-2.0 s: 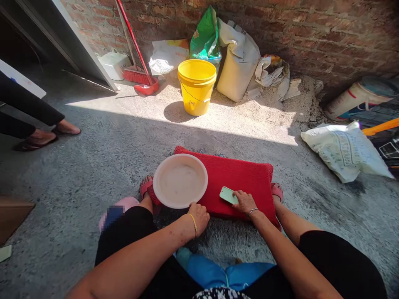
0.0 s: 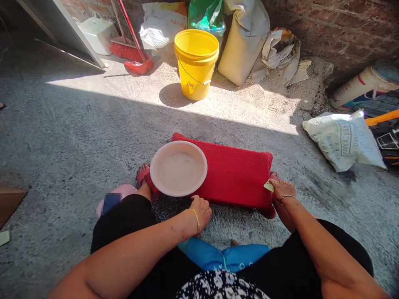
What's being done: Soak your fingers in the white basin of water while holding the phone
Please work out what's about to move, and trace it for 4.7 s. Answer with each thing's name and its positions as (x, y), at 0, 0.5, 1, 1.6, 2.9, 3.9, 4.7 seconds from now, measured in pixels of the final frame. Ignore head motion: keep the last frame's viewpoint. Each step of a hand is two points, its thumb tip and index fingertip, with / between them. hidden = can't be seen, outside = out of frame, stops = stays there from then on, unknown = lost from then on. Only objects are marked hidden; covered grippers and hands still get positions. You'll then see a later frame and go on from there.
pale green rectangular scrub brush: (270, 186) (211, 183) (241, 189) hidden (204, 193) (199, 199) (239, 182)
left hand: (206, 216)/(207, 213) (204, 220)/(206, 215) (203, 228)/(207, 222) (204, 227)/(208, 225) (203, 230)/(206, 227) (204, 230)/(205, 226) (205, 224)/(208, 219)
right hand: (269, 186)/(266, 182) (215, 187)/(209, 179) (244, 196)/(239, 185) unknown

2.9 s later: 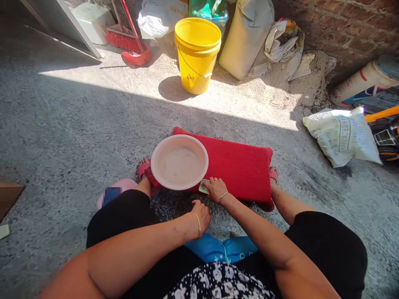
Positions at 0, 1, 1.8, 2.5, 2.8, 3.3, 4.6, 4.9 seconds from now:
pale green rectangular scrub brush: (204, 187) (199, 193) (239, 176) (233, 143) (277, 162) (204, 145) (256, 160) (264, 165)
left hand: (204, 222)/(207, 219) (205, 222)/(206, 219) (206, 216)/(209, 212) (207, 213)/(209, 207) (207, 211)/(208, 207) (207, 211)/(208, 205) (210, 207)/(210, 205) (207, 207)/(207, 207)
right hand: (209, 195)/(205, 185) (202, 203)/(198, 189) (242, 183)/(239, 174) (236, 148)/(233, 143) (276, 163)/(277, 162) (208, 151)/(204, 145) (258, 168)/(255, 161) (262, 171)/(263, 166)

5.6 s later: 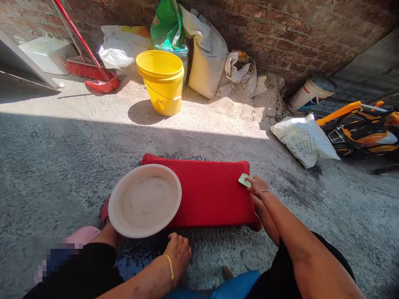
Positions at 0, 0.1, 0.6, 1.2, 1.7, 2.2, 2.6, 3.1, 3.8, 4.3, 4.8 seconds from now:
pale green rectangular scrub brush: (245, 180) (263, 187) (188, 196) (248, 195) (203, 204) (220, 200) (212, 198) (221, 206) (253, 206) (179, 226) (254, 213)
left hand: (184, 255)/(187, 250) (184, 255)/(186, 250) (179, 258)/(181, 252) (179, 263)/(182, 256) (182, 263)/(187, 252) (180, 264)/(184, 255) (184, 256)/(186, 252) (178, 264)/(182, 257) (178, 266)/(183, 257) (180, 263)/(182, 255) (181, 269)/(185, 262)
right hand: (247, 188)/(245, 181) (260, 191)/(261, 186) (191, 203)/(187, 193) (249, 203)/(248, 195) (208, 212)/(203, 203) (224, 207)/(221, 199) (217, 207)/(212, 198) (225, 215)/(222, 205) (253, 210)/(251, 204) (187, 231)/(180, 219) (254, 217)/(251, 211)

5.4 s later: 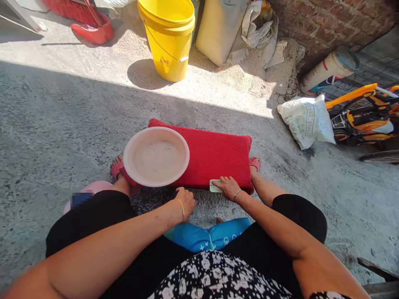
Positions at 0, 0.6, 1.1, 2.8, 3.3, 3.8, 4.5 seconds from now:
pale green rectangular scrub brush: (216, 186) (250, 184) (251, 183) hidden (235, 160) (198, 146) (194, 137)
right hand: (222, 189)/(212, 183) (252, 189)/(248, 184) (251, 184)/(251, 184) unknown

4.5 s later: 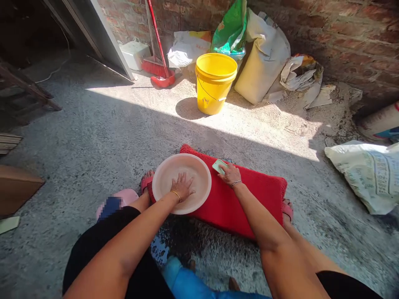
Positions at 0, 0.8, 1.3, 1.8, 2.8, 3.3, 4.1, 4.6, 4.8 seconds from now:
pale green rectangular scrub brush: (220, 168) (239, 169) (218, 160) (270, 177) (293, 193) (209, 156) (225, 169) (248, 177) (288, 195)
left hand: (194, 192)/(192, 178) (192, 202)/(194, 177) (190, 203)/(194, 177) (190, 203)/(194, 177) (190, 200)/(194, 177) stops
right hand: (220, 175)/(221, 166) (240, 175)/(240, 168) (222, 166)/(218, 161) (266, 180)/(264, 176) (297, 197)/(294, 194) (210, 161)/(211, 157) (225, 175)/(227, 168) (246, 184)/(249, 177) (280, 196)/(286, 194)

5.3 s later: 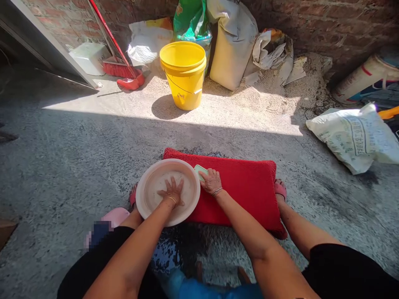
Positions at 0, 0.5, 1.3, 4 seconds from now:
pale green rectangular scrub brush: (201, 174) (272, 183) (232, 185) hidden
right hand: (200, 180)/(201, 172) (267, 187)/(273, 182) (232, 194)/(233, 183) unknown

